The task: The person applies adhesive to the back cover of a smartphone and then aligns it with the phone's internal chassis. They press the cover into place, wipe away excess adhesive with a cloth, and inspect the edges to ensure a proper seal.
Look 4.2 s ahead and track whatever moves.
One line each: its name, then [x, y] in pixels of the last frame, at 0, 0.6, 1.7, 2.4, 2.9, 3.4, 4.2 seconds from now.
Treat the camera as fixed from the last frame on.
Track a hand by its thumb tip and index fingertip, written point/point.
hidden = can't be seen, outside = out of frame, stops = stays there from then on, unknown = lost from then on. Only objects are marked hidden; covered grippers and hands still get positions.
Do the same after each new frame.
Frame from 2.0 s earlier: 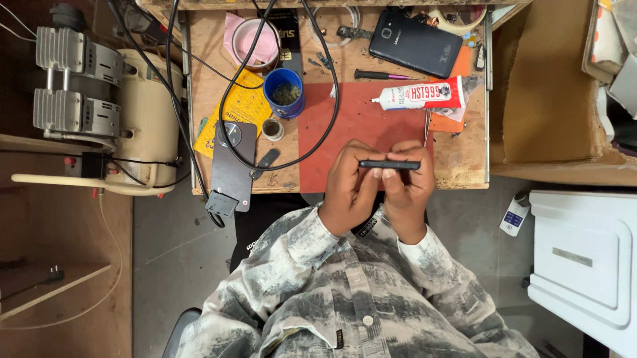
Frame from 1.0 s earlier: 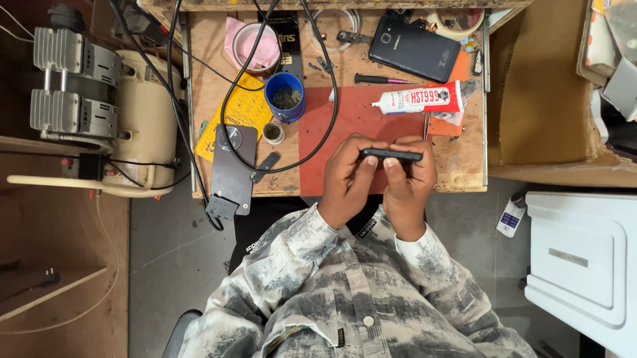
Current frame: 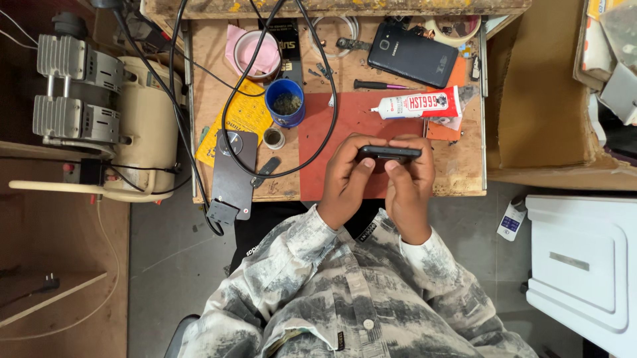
dark blue POCO smartphone: [390, 153] [390, 155] [389, 138] [392, 163] [363, 181] [350, 163] [342, 152]
left hand: [369, 159]/[379, 145] [372, 154]/[377, 147] [374, 130]/[378, 124] [375, 158]/[383, 153] [368, 151]/[367, 148] [388, 142]/[387, 140] [385, 134]/[384, 132]
right hand: [391, 162]/[397, 148] [383, 157]/[393, 152] [387, 133]/[395, 130] [385, 164]/[400, 160] [381, 156]/[379, 157] [397, 174]/[407, 159] [385, 189]/[387, 164]

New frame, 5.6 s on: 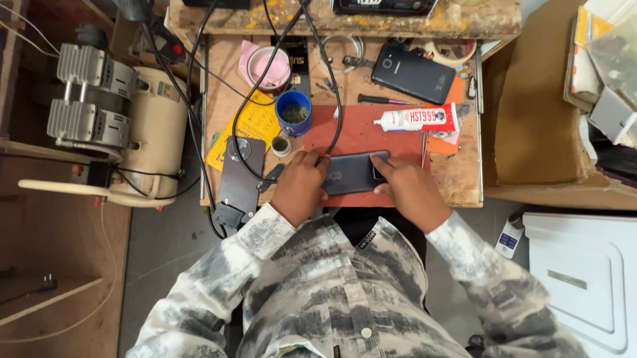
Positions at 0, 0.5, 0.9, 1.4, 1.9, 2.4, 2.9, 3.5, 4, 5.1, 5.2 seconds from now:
left hand: [320, 197]/[329, 160] [318, 200]/[317, 156] [318, 202]/[316, 156] [278, 172]/[279, 167] [314, 198]/[316, 168] [309, 203]/[307, 166] [312, 202]/[307, 164] [312, 202]/[309, 164] [314, 197]/[311, 162] stops
right hand: [377, 191]/[376, 156] [380, 192]/[365, 153] [378, 193]/[364, 155] [378, 195]/[362, 157] [374, 196]/[362, 157] [386, 201]/[380, 154] [386, 195]/[385, 153] [390, 189]/[384, 154] [386, 202]/[388, 154] [396, 196]/[391, 165] [395, 196]/[392, 166]

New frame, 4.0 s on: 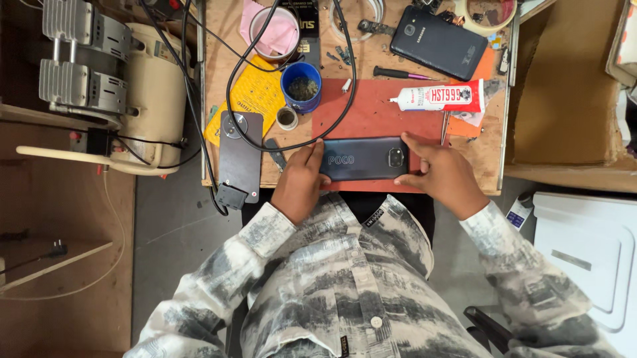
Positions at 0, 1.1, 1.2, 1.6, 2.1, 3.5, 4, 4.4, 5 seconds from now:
dark blue POCO smartphone: [364, 158] [364, 158] [363, 157] [364, 158] [368, 158] [411, 180] [413, 190] [408, 197] [398, 188]
left hand: [322, 178]/[321, 140] [322, 175]/[321, 139] [322, 175]/[320, 140] [322, 177]/[318, 141] [352, 186]/[364, 137] [398, 201]/[395, 141] [394, 180]/[417, 153] [397, 181]/[411, 174] [384, 171]/[402, 157]
right hand: [399, 186]/[404, 133] [410, 179]/[407, 146] [409, 179]/[408, 147] [408, 179]/[408, 150] [400, 188]/[413, 171] [414, 193]/[424, 182] [407, 197]/[419, 182] [400, 199]/[413, 186] [390, 192]/[400, 179]

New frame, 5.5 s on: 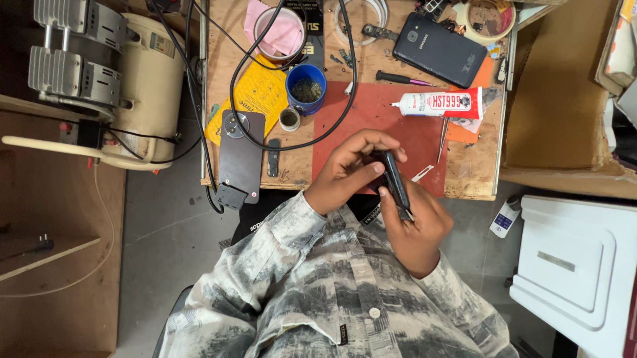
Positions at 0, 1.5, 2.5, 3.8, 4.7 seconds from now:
red and white HST999 glue tube: [440, 102] [438, 102] [458, 163] stops
left hand: [381, 169]/[393, 146] [400, 212]/[377, 152] [406, 215]/[381, 157] [410, 214]/[385, 157] [411, 215]/[387, 156]
right hand: [385, 188]/[395, 172] [438, 132]/[450, 95] [474, 178]/[453, 142] [476, 181]/[454, 148] [487, 180]/[459, 148]

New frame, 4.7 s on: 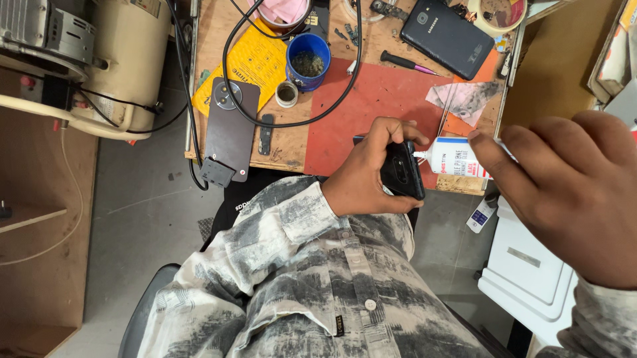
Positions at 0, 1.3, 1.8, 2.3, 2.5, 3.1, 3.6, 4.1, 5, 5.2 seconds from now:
dark blue POCO smartphone: [401, 170] [403, 164] [402, 164] [405, 165] [405, 165] [408, 164] [409, 166] [409, 166] [397, 157] [396, 156]
red and white HST999 glue tube: [470, 157] [474, 166] [473, 171] [474, 167] [473, 166] [474, 162] [474, 160] [473, 158] [499, 92] [468, 101]
left hand: [417, 204]/[402, 141] [426, 187]/[403, 136] [421, 192]/[400, 136] [424, 191]/[402, 135] [424, 189]/[403, 134] [426, 189]/[404, 134] [426, 191]/[406, 137] [426, 191]/[407, 137] [423, 188]/[396, 118] [423, 188]/[397, 118]
right hand: [506, 172]/[484, 137] [515, 185]/[485, 144] [513, 194]/[482, 151] [514, 186]/[485, 146] [510, 184]/[484, 145] [512, 179]/[487, 140] [510, 176]/[487, 138] [511, 169]/[485, 136] [505, 95]/[489, 77] [454, 96]/[452, 86]

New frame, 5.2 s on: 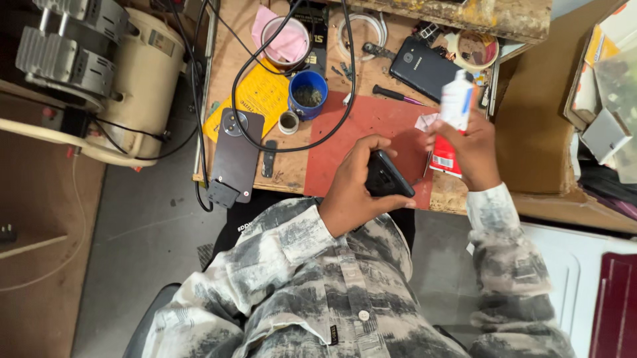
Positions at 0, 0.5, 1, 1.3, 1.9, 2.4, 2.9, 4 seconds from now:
dark blue POCO smartphone: [386, 176] [391, 175] [395, 175] [393, 174] [391, 170] [395, 169] [396, 167] [396, 161]
red and white HST999 glue tube: [452, 126] [417, 120] [436, 124] stops
stained pale pink cloth: [427, 122] [427, 122] [427, 122] [427, 122] [427, 122] [427, 122] [427, 122] [461, 178]
left hand: [412, 205]/[386, 142] [389, 172]/[393, 148] [382, 172]/[389, 160] [381, 173]/[385, 163] [379, 166]/[383, 162] [381, 164]/[385, 161] [382, 162]/[383, 160] [381, 158]/[382, 155]
right hand: [438, 122]/[437, 113] [402, 136]/[420, 101] [411, 185]/[414, 165] [401, 179]/[406, 169] [399, 173]/[403, 165] [401, 174]/[405, 162] [498, 167]/[501, 157] [492, 153]/[490, 152]

